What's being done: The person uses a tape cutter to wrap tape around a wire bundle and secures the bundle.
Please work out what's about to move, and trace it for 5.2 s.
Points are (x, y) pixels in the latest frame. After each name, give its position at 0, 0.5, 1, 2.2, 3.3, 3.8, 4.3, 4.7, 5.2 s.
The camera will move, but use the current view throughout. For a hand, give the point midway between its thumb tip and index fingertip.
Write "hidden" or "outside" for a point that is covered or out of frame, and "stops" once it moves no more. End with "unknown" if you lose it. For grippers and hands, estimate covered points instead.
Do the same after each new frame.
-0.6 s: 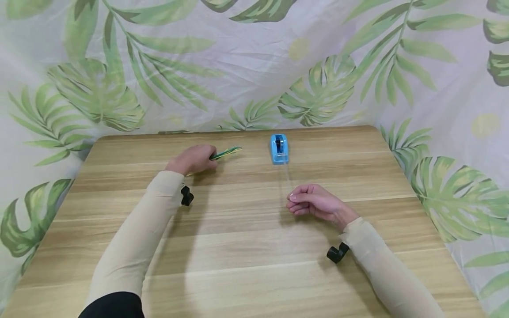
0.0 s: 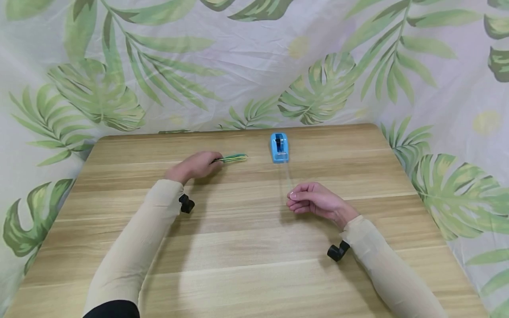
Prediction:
green and yellow wire bundle: (221, 160) (226, 163) (234, 171) (278, 185) (284, 185) stops
left hand: (214, 164) (219, 163) (227, 171) (267, 186) (273, 187) stops

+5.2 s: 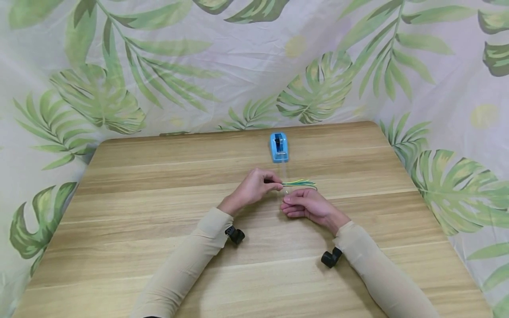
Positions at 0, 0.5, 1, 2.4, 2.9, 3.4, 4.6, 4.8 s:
right hand: (274, 200) (274, 196) (273, 189) (274, 189) (275, 189) (277, 187) (283, 182) (283, 183)

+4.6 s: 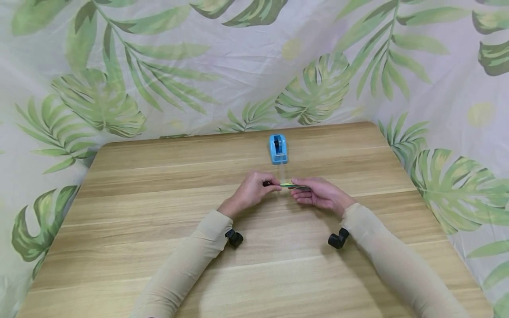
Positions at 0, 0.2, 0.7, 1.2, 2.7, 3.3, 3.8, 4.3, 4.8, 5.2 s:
green and yellow wire bundle: (285, 185) (284, 185) (282, 185) (278, 185) (278, 182) stops
left hand: (271, 188) (271, 188) (270, 187) (259, 180) (255, 183) (255, 181) (255, 181) (256, 179) (251, 169) (254, 172)
right hand: (282, 183) (282, 184) (281, 184) (282, 184) (283, 182) (285, 171) (284, 171) (283, 178) stops

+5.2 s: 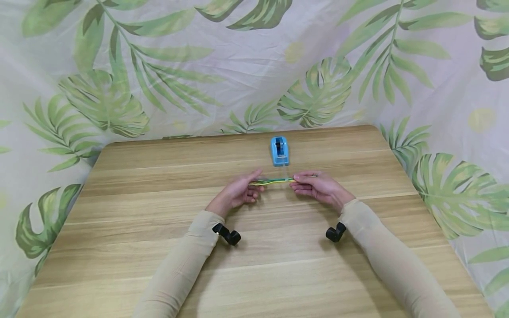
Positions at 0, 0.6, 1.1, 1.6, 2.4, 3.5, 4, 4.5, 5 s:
right hand: (284, 178) (283, 177) (286, 173) (287, 168) (284, 174) (284, 175) (287, 169) (284, 170) (283, 175)

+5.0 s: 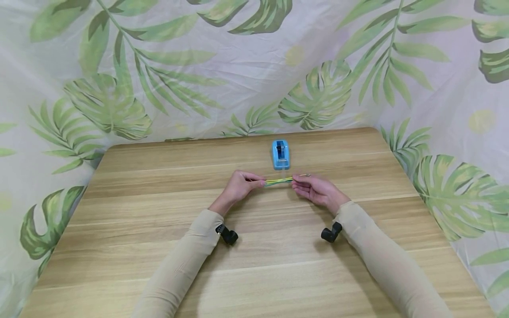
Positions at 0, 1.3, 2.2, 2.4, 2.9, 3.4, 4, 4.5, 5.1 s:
left hand: (256, 181) (254, 175) (255, 179) (255, 178) (257, 178) (255, 170) stops
right hand: (284, 177) (284, 176) (289, 165) (289, 167) (285, 174) (286, 174) (285, 175) (284, 176) (287, 168)

